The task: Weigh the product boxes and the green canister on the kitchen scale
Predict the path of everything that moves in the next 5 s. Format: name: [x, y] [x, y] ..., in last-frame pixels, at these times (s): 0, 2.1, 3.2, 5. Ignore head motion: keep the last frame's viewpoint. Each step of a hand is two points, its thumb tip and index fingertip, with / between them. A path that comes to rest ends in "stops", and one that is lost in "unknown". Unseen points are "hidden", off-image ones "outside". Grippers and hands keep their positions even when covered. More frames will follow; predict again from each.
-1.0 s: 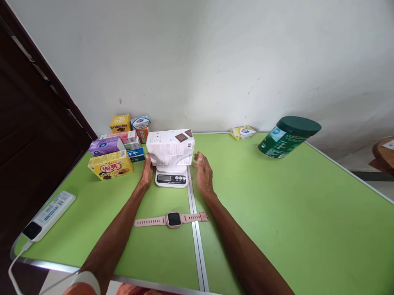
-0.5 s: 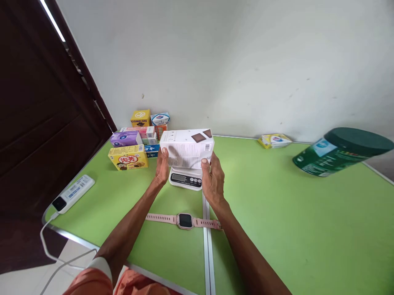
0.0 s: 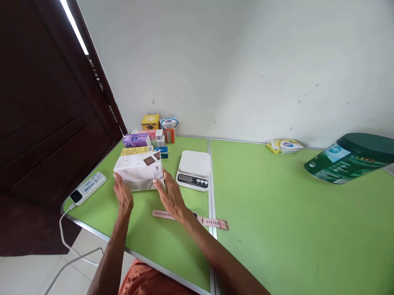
large white product box: [140, 170] [131, 165] stops
green canister: [348, 158] [352, 159] [198, 144] [197, 147]
left hand: [114, 173]/[121, 167] [348, 181]/[313, 150] [205, 161]/[194, 146] unknown
right hand: [153, 180]/[155, 164] outside/[345, 168] [216, 145]/[205, 156] [227, 159]/[214, 160]

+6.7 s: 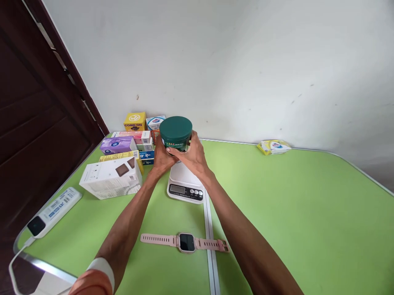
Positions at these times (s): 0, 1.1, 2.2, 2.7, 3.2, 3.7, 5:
green canister: [176, 136] [123, 203] [105, 194] stops
small yellow and white soap box: [274, 147] [274, 147] [274, 147] [274, 147] [277, 144] [272, 164] [191, 171]
left hand: [185, 151]/[167, 130] [135, 219]/[113, 205] [154, 214]/[110, 200] [284, 205]/[266, 175] [275, 164]/[259, 141] [258, 174]/[255, 156] unknown
right hand: [168, 150]/[182, 132] [115, 231]/[128, 190] [187, 205]/[185, 186] [324, 174]/[337, 177] [283, 143]/[283, 144] [283, 168]/[277, 168] [213, 172]/[204, 171]

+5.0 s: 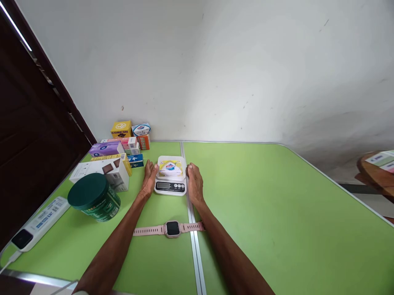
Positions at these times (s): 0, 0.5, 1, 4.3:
green canister: [95, 197] [95, 197] [95, 197] [116, 193]
right hand: [190, 166]/[184, 167] [190, 164]/[185, 162] [189, 167]/[188, 162] [99, 216]/[122, 177]

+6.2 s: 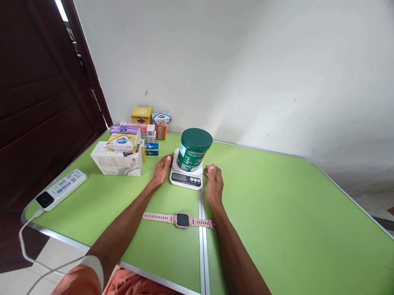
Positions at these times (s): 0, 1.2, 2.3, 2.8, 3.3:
green canister: [194, 150] [279, 180] [295, 148] [288, 149] [288, 149]
left hand: [169, 156]/[175, 156] [265, 195]/[255, 175] [279, 202]/[258, 181] [196, 172]/[191, 160] [139, 148]/[113, 135]
right hand: [212, 168]/[207, 164] [253, 183]/[278, 185] [268, 156]/[293, 163] [263, 163]/[287, 163] [247, 191]/[257, 192]

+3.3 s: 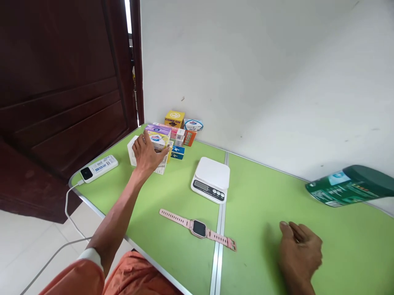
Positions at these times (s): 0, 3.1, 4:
small yellow and white soap box: [158, 140] [212, 168] [221, 171]
left hand: [169, 147]/[148, 130] [206, 171]/[202, 158] [216, 175]/[213, 158]
right hand: [280, 220]/[293, 225] [238, 175]/[226, 172] [214, 177]/[222, 164]

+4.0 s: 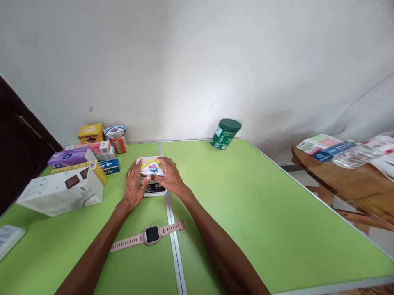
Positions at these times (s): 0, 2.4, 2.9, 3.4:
large white product box: [63, 191] [63, 191] [68, 197] [121, 162]
small yellow and white soap box: [152, 168] [199, 144] stops
left hand: [147, 175]/[143, 159] [21, 199]/outside [16, 214]/[43, 203] [91, 181]/[95, 166]
right hand: [151, 175]/[152, 160] [106, 197]/[113, 174] unknown

